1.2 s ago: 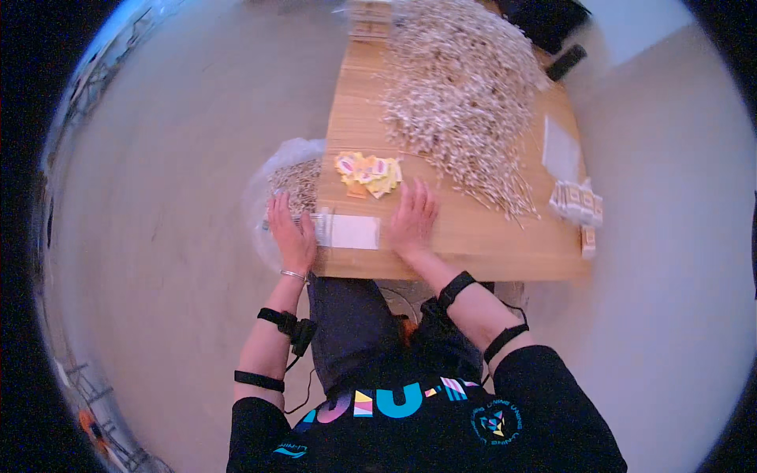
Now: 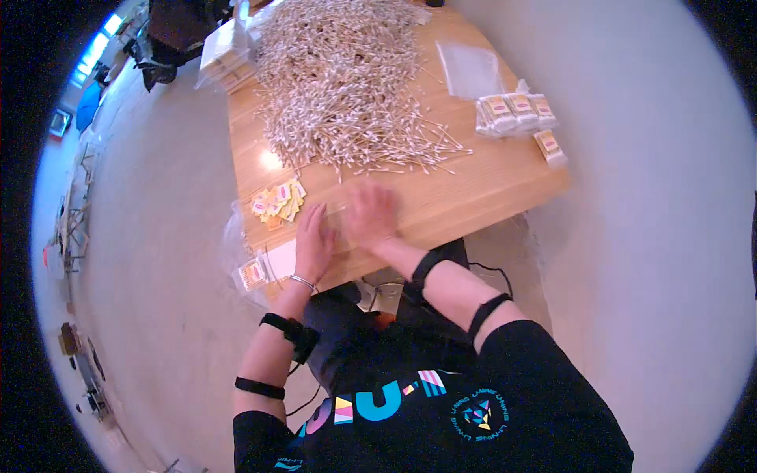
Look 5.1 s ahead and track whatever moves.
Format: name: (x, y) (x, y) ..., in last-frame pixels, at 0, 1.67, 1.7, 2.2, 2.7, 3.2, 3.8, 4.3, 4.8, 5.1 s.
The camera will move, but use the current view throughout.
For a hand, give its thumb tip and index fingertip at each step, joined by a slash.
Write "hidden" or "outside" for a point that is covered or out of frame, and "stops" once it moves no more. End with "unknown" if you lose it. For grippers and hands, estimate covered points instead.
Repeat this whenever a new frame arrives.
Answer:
bunch of cotton swabs: hidden hidden hidden (344, 198) (347, 212) (355, 211) (359, 221) stops
left hand: (335, 226)/(329, 208) (334, 222)/(317, 202) (333, 217)/(317, 198) (334, 214)/(334, 208) (341, 231)/(337, 216) (338, 234)/(340, 224) (330, 220)/(313, 200) (344, 213)/(334, 195) (351, 233)/(336, 209) (354, 233)/(346, 214)
right hand: (358, 204)/(360, 185) (389, 187)/(387, 174) (388, 188)/(388, 174) (385, 189)/(386, 173) (383, 189)/(381, 173) (380, 194)/(377, 191) (378, 196)/(375, 183) (403, 186)/(403, 179) (363, 206)/(356, 199) (390, 189)/(384, 179)

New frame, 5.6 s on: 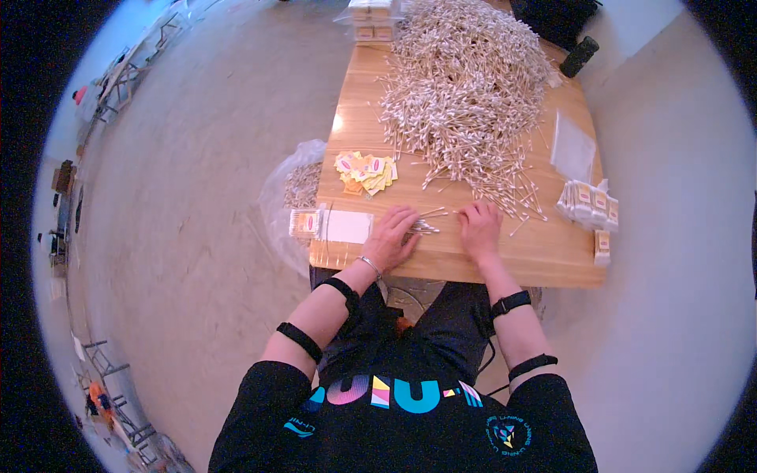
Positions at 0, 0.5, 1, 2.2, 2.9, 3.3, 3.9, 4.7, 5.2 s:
bunch of cotton swabs: (425, 225) (416, 224) (422, 223) (416, 219) (403, 221) (403, 214) (400, 221) stops
left hand: (416, 235)/(416, 214) (415, 235)/(413, 208) (416, 236)/(415, 210) (411, 230)/(406, 205) (383, 207)/(385, 194) (382, 205)/(385, 193) (381, 207)/(384, 195) (377, 207)/(381, 194) (389, 209)/(391, 196)
right hand: (460, 216)/(461, 211) (428, 216)/(425, 208) (443, 208)/(447, 202) (456, 225)/(461, 211) (398, 242)/(421, 202) (399, 233)/(420, 194) (406, 226)/(410, 198) (406, 238)/(406, 206) (408, 234)/(408, 207)

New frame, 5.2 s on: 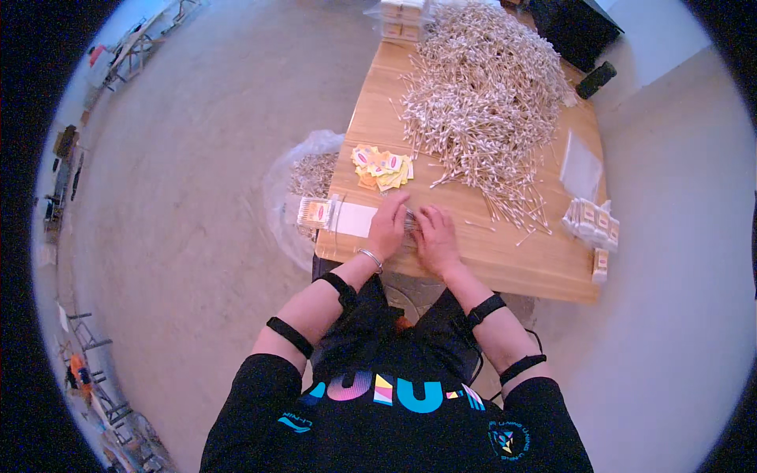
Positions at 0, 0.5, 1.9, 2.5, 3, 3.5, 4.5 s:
right hand: (416, 234)/(420, 208) (410, 242)/(431, 205) (411, 230)/(423, 203) (427, 218)/(441, 194) (405, 251)/(420, 212) (433, 209)/(437, 203) (405, 251)/(420, 215)

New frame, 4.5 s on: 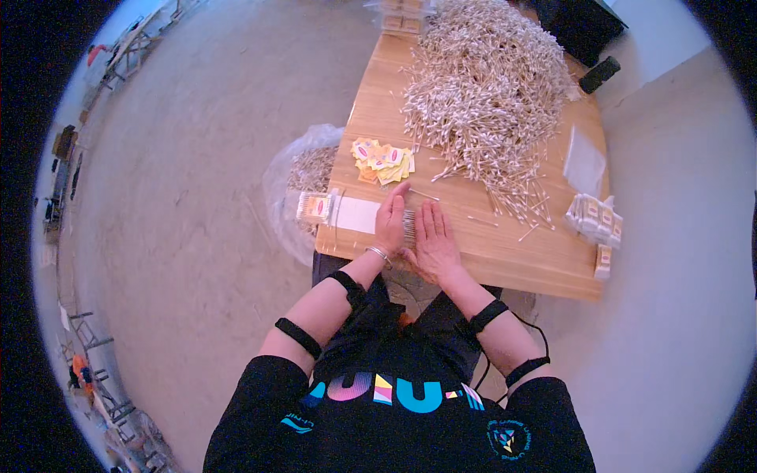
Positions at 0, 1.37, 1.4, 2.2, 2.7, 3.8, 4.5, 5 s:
left hand: (398, 194)/(405, 183) (395, 197)/(403, 186) (395, 197)/(404, 186) (392, 198)/(402, 188) (398, 232)/(400, 213) (414, 262)/(411, 225) (416, 254)/(410, 219) (413, 246)/(410, 214)

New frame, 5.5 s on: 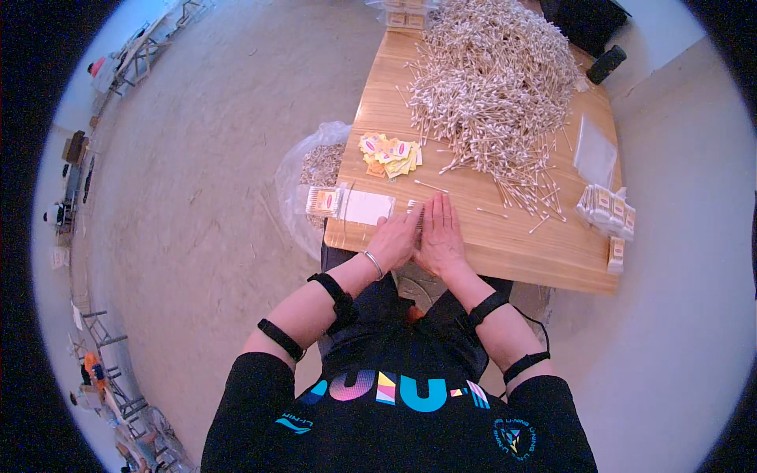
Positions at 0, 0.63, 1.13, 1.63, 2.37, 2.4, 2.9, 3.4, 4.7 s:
bunch of cotton swabs: (418, 214) (420, 222) (396, 210) (375, 208) (354, 204) (354, 204) (334, 202) (325, 200) (324, 200)
left hand: (417, 234)/(418, 208) (412, 229)/(413, 204) (385, 192)/(389, 178) (364, 189)/(370, 177) (320, 190)/(316, 177) (322, 191)/(320, 178) (324, 189)/(329, 180) (320, 180)/(332, 173) (421, 215)/(426, 199)
right hand: (412, 241)/(433, 200) (412, 246)/(434, 203) (387, 232)/(410, 200) (371, 231)/(392, 196) unknown

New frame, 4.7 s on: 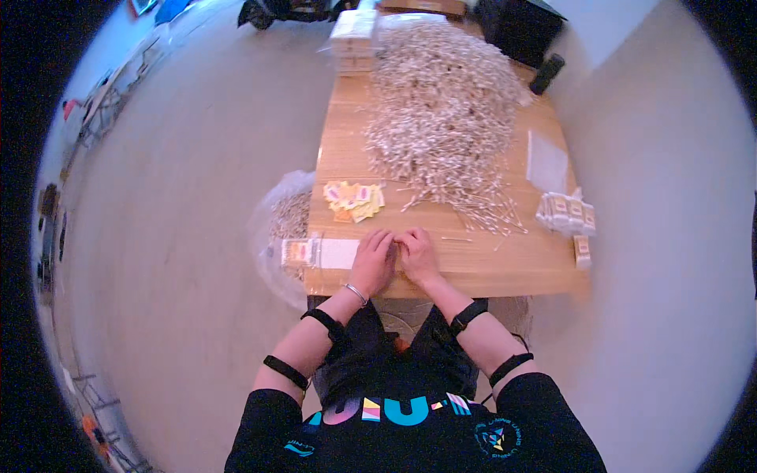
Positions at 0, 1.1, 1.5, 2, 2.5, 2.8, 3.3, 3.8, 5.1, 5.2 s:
bunch of cotton swabs: hidden (419, 238) (421, 234) (402, 250) (418, 257) (406, 254) (419, 253) (423, 252) (415, 247) (416, 250)
left hand: (388, 254)/(391, 237) (401, 258)/(403, 241) (401, 248)/(400, 240) (401, 261)/(400, 249) (409, 260)/(409, 250) (407, 265)/(406, 244) (411, 263)/(410, 242) (409, 260)/(409, 249) (426, 268)/(414, 227) (426, 279)/(416, 237)
right hand: (402, 242)/(401, 238) (433, 244)/(439, 231) (437, 241)/(439, 235) (415, 250)/(412, 243) (437, 230)/(439, 221) (419, 241)/(419, 237) (462, 250)/(466, 238) (438, 235)/(433, 226) (435, 245)/(438, 228) (435, 246)/(438, 228)

